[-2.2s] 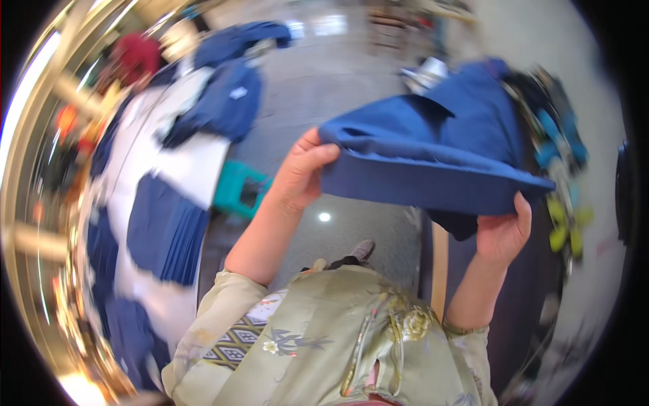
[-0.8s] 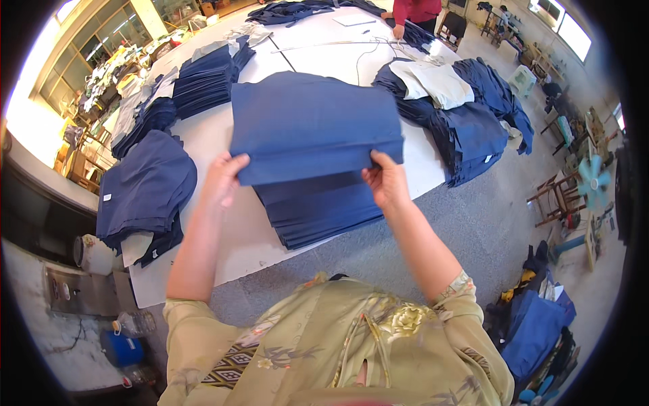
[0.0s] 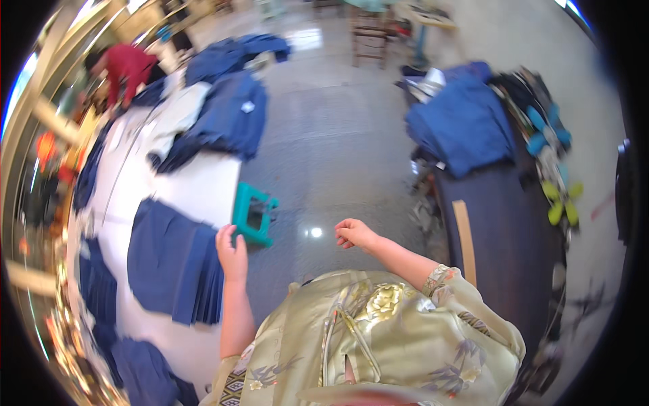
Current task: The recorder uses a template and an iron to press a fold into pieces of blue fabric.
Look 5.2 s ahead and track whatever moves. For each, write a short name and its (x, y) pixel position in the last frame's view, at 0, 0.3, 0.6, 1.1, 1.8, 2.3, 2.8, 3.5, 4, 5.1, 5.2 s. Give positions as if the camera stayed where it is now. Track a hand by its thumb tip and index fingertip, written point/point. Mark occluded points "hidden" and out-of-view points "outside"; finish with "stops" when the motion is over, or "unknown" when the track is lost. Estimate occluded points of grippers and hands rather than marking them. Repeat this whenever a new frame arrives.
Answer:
left hand: (239, 238)/(234, 228) (389, 195)/(392, 189) (428, 166)/(427, 160) (425, 129)/(419, 121) (428, 143)/(428, 133) (427, 144)/(426, 131) (428, 143)/(427, 132) (427, 143)/(427, 130) (428, 143)/(428, 133) (424, 113)/(424, 116) (424, 112)/(426, 115)
right hand: (338, 231)/(336, 230) (425, 240)/(421, 236) (450, 247)/(446, 243) (458, 188)/(455, 187) (425, 116)/(418, 114) (424, 117)/(421, 116) (425, 116)/(421, 115) (428, 114)/(422, 113) (426, 116)/(420, 114) (430, 111)/(428, 109) (430, 111)/(428, 110)

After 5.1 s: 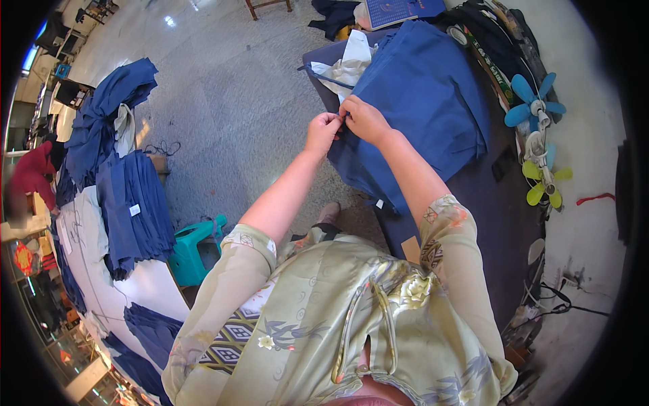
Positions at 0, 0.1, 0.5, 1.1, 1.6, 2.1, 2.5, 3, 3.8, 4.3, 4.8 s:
blue fabric piece: (421, 107) (421, 107) (421, 105) (422, 110) (434, 118) (504, 160) (536, 263) (532, 279) (485, 256) (476, 261) (476, 261)
tan cardboard template strip: (411, 251) (411, 251) (411, 251) (411, 251) (411, 251) (411, 251) (411, 251) (411, 251) (411, 251) (420, 294) (437, 281)
left hand: (340, 118)/(342, 118) (340, 117)/(343, 117) (327, 117)/(327, 116) (348, 119)/(349, 124) (368, 95)/(370, 100) (482, 100)/(496, 96) (602, 215)/(608, 228) (606, 269)/(606, 268) (430, 257)/(428, 255) (401, 247)/(413, 241) (422, 232)/(424, 226)
right hand: (348, 116)/(344, 114) (348, 116)/(345, 114) (350, 114)/(347, 113) (387, 154)/(382, 148) (421, 194)/(408, 190) (537, 252)/(540, 244) (553, 361)/(560, 350) (563, 347)/(565, 344) (446, 303)/(445, 301) (428, 331)/(438, 326) (449, 321)/(450, 320)

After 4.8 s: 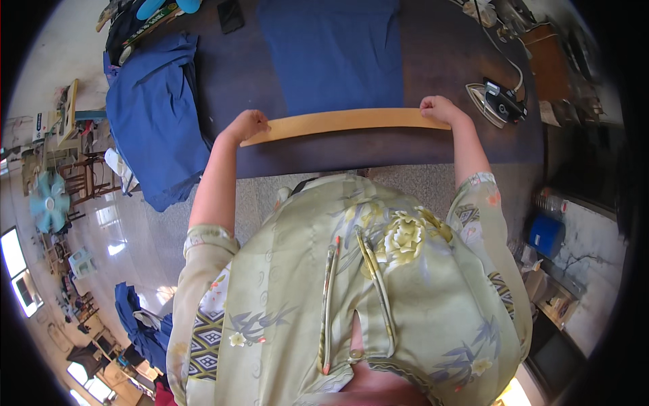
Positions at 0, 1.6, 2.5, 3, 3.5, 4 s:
left hand: (268, 129)/(266, 123) (265, 124)/(259, 120) (261, 122)/(256, 113) (372, 131)/(376, 124) (367, 127)/(395, 126) (364, 125)/(389, 122)
right hand: (423, 113)/(423, 111) (414, 106)/(413, 106) (417, 106)/(413, 101) (416, 103)/(412, 100) (415, 104)/(410, 100) (445, 88)/(441, 75)

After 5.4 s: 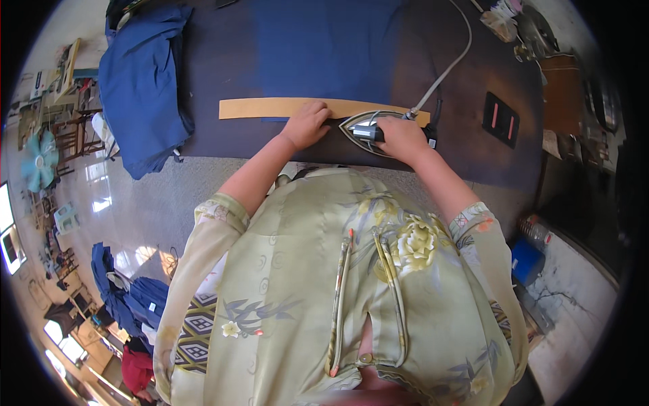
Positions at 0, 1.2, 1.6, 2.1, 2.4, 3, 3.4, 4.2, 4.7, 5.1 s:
blue fabric piece: (327, 49) (329, 50) (327, 49) (327, 48) (328, 46) (328, 41) (328, 41) (328, 41) (328, 41) (331, 29)
tan cardboard template strip: (330, 108) (330, 108) (330, 108) (330, 108) (330, 108) (330, 108) (330, 108) (330, 108) (330, 108) (349, 99)
black and silver steam iron: (383, 133) (370, 132) (367, 132) (355, 132) (325, 127) (293, 121) (288, 119) (402, 128) (498, 123) (505, 123)
left hand: (326, 122)/(330, 115) (299, 113)/(297, 112) (297, 114)/(294, 113) (279, 112)/(273, 110) (274, 114)/(269, 112) (257, 92)/(254, 88) (221, 89)/(220, 84) (325, 119)/(327, 108) (316, 118)/(321, 105) (320, 105)/(314, 103)
right hand: (378, 138)/(383, 129) (353, 145)/(372, 130) (349, 144)/(367, 130) (339, 145)/(360, 131) (305, 143)/(327, 127) (281, 125)/(290, 116) (278, 127)/(285, 118) (395, 125)/(401, 117) (500, 120)/(503, 112) (417, 113)/(419, 111)

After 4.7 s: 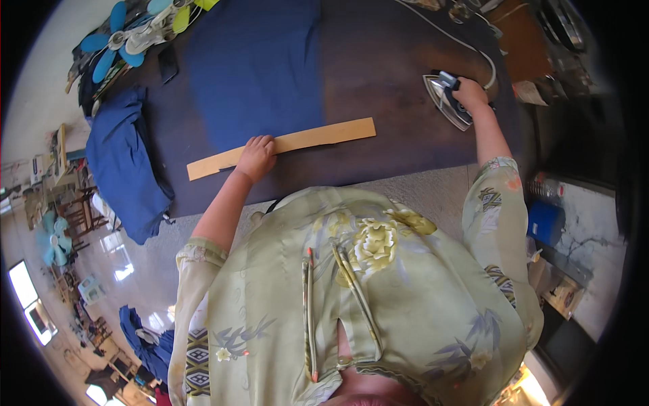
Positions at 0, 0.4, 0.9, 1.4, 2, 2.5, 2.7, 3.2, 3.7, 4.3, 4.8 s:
tan cardboard template strip: (284, 143) (276, 138) (206, 155) (203, 151) (206, 150) stops
black and silver steam iron: (452, 98) (458, 96) (458, 96) (458, 96) (458, 96) (453, 98) (446, 99) (329, 128) (322, 129) stops
left hand: (272, 158)/(273, 145) (270, 146)/(265, 145) (276, 130)/(281, 119) (285, 121)/(288, 118) (287, 126)/(287, 124) (281, 123)/(280, 124) (281, 122)/(280, 123) (282, 121)/(283, 124) (248, 134)/(248, 133) (229, 141)/(230, 138) (230, 143)/(224, 135)
right hand: (455, 94)/(456, 84) (349, 126)/(350, 123) (320, 123)/(318, 122) (328, 109)/(326, 108) (334, 119)/(332, 115) (463, 97)/(469, 83) (451, 97)/(451, 87) (326, 130)/(326, 125) (311, 141)/(323, 123) (315, 137)/(326, 122) (308, 139)/(325, 123)

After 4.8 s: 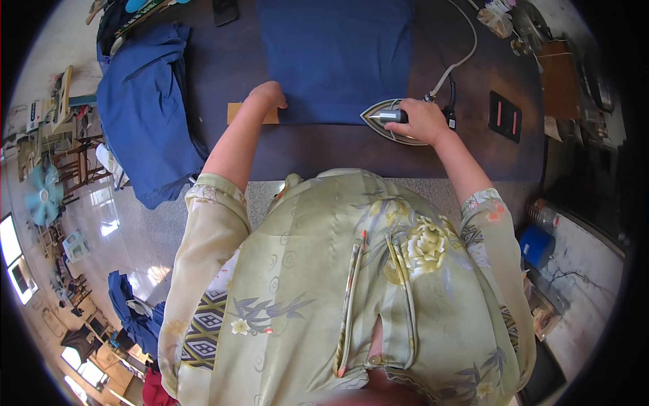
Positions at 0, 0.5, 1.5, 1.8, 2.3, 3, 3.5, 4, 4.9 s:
tan cardboard template strip: (270, 116) (270, 116) (270, 116) (270, 116) (270, 116) (270, 116) (270, 116) (401, 118) (340, 103)
black and silver steam iron: (406, 121) (364, 117) (295, 114) (297, 114) (340, 115) (398, 116) (399, 114) (488, 110) (504, 118)
left hand: (283, 107)/(275, 98) (282, 107)/(276, 98) (229, 112)/(229, 108) (227, 118)/(226, 114) (238, 119)/(237, 116) (258, 123)/(256, 120) (264, 124)/(262, 118) (248, 121)/(250, 106) (247, 118)/(246, 114)
right hand: (389, 126)/(404, 114) (344, 121)/(361, 110) (274, 119)/(299, 104) (276, 122)/(297, 104) (331, 116)/(335, 108) (388, 113)/(391, 106) (387, 113)/(390, 103) (490, 105)/(489, 97) (427, 110)/(428, 106)

